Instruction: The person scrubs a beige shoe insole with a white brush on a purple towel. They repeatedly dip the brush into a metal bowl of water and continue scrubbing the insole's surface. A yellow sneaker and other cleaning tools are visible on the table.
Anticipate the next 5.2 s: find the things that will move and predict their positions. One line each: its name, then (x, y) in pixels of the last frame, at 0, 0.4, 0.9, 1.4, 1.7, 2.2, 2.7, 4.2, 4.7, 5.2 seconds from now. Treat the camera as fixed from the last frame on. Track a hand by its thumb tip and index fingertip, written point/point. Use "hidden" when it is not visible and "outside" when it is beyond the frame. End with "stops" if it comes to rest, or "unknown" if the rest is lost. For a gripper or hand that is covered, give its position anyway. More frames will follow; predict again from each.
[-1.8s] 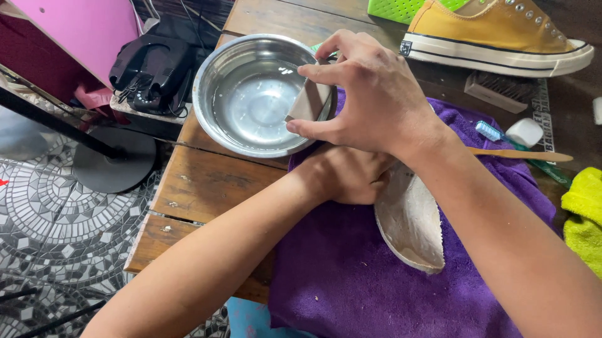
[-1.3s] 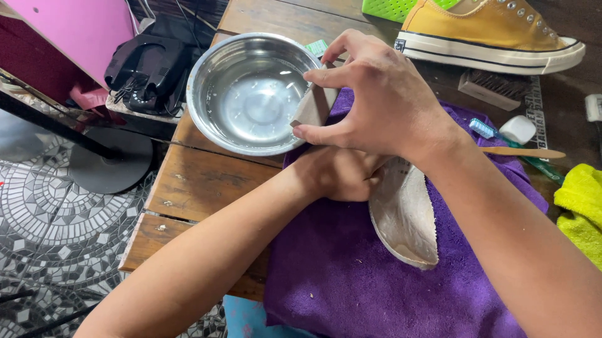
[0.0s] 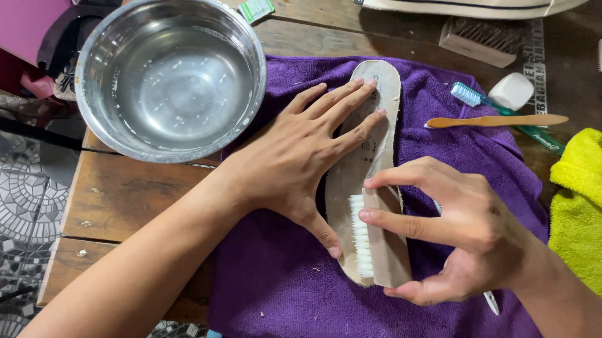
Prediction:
wooden brush with white bristles: (381, 237) (376, 258) (374, 265) (383, 216) (365, 241) (378, 261) (365, 266) (369, 237) (378, 268) (403, 203)
right hand: (379, 286)/(364, 220) (375, 307)/(365, 240) (374, 311)/(360, 250) (377, 262)/(373, 197) (368, 287)/(356, 228) (380, 310)/(363, 242) (367, 314)/(349, 251) (368, 286)/(363, 218) (381, 316)/(366, 253) (389, 241)/(395, 182)

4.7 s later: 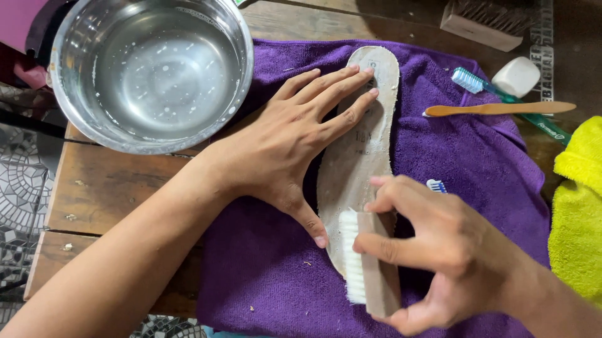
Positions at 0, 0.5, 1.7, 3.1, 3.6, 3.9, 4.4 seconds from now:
wooden brush with white bristles: (371, 261) (398, 194) (413, 214) (406, 186) (396, 170) (395, 169) (359, 242)
beige shoe insole: (357, 166) (357, 165) (365, 167) (345, 233) (366, 227) (364, 223) (360, 218)
left hand: (325, 257)/(380, 93) (326, 256)/(380, 93) (378, 134)/(396, 66) (371, 125)/(360, 138) (358, 136)/(357, 93) (341, 123)/(366, 97) (337, 130)/(365, 103)
right hand: (373, 309)/(359, 246) (383, 233)/(389, 172) (405, 270)/(399, 190) (390, 242)/(465, 107) (386, 222)/(409, 113) (378, 224)/(407, 118) (365, 292)/(356, 195)

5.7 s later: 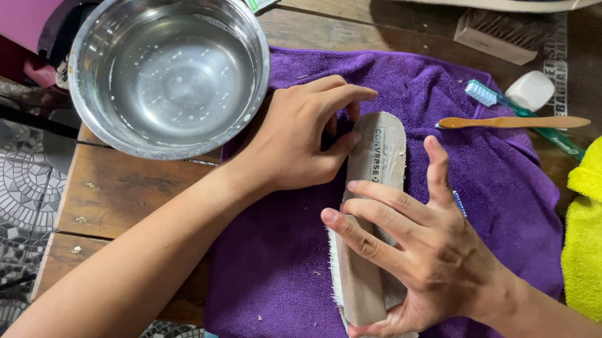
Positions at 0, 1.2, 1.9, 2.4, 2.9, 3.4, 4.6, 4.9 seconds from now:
wooden brush with white bristles: (357, 272) (374, 263) (374, 267) (371, 253) (379, 218) (385, 229) (380, 254) (377, 255)
left hand: (353, 141)/(377, 103) (357, 138)/(376, 119) stops
right hand: (344, 337)/(325, 215) (358, 321)/(348, 252) (354, 331)/(351, 254) (353, 317)/(344, 239) (355, 272)/(359, 207) (366, 291)/(366, 208) (378, 307)/(366, 236) (372, 304)/(365, 243)

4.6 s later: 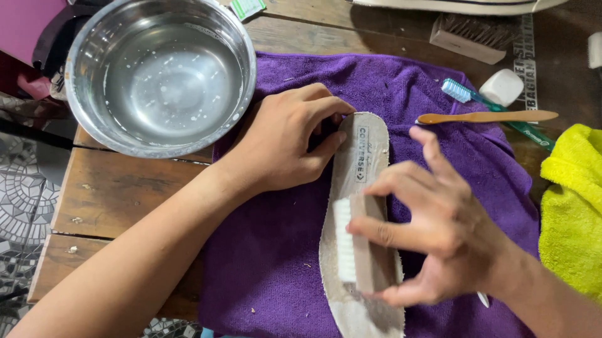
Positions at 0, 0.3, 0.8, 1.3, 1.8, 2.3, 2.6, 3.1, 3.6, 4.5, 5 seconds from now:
wooden brush with white bristles: (363, 242) (361, 244) (354, 212) (359, 259) (355, 243) (356, 255) (355, 249) (349, 267) (365, 199) (392, 153) (441, 168)
right hand: (363, 293)/(350, 226) (358, 292)/(349, 232) (340, 262)/(342, 200) (360, 308)/(345, 248) (352, 289)/(345, 229) (343, 311)/(342, 245) (344, 305)/(340, 237) (355, 318)/(334, 253) (360, 247)/(362, 190) (382, 197)/(394, 138) (424, 222)/(465, 110)

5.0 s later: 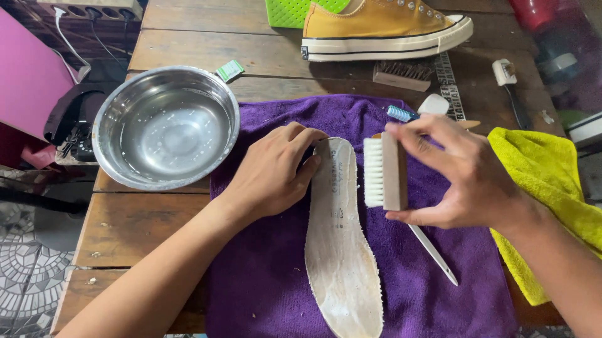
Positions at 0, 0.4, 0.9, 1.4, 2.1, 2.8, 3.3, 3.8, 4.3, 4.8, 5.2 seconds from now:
wooden brush with white bristles: (387, 172) (362, 152) (353, 162) (355, 168) (355, 165) (359, 197) (358, 199) (357, 179) (356, 186) (347, 240) (351, 225)
right hand: (386, 218)/(391, 127) (354, 197)/(395, 90) (355, 207)/(347, 135) (344, 201)/(351, 136) (341, 201)/(363, 109) (349, 244)/(348, 172) (348, 246)/(338, 170) (347, 223)/(345, 152) (348, 232)/(341, 157) (342, 285)/(311, 228) (344, 274)/(325, 219)

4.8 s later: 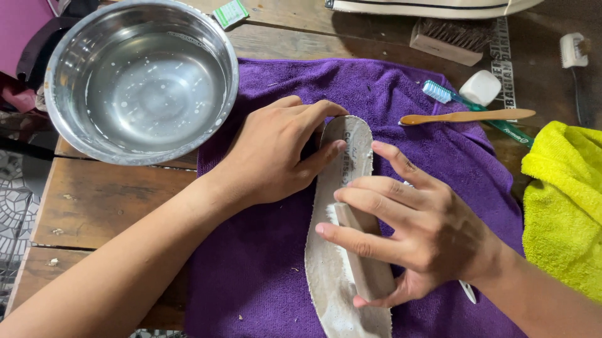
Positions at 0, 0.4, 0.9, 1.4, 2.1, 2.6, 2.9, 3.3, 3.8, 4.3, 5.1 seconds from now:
wooden brush with white bristles: (360, 250) (367, 229) (365, 220) (364, 235) (366, 252) (368, 208) (367, 175) (367, 182) (375, 163) (379, 150) (377, 169)
left hand: (343, 145)/(343, 121) (343, 144)/(342, 120) (343, 144)/(342, 120) (344, 144)/(343, 119) (332, 132)/(347, 116) (320, 138)/(350, 116) (321, 139)/(350, 115) (320, 140)/(350, 116) (323, 140)/(351, 116) stops
right hand: (349, 304)/(318, 229) (352, 288)/(336, 220) (346, 274)/(345, 214) (344, 290)/(340, 225) (355, 310)/(342, 249) (377, 256)/(351, 210) (366, 222)/(366, 154) (367, 228)/(363, 168) (371, 206)/(374, 147) (374, 191)/(381, 133) (370, 212)/(373, 154)

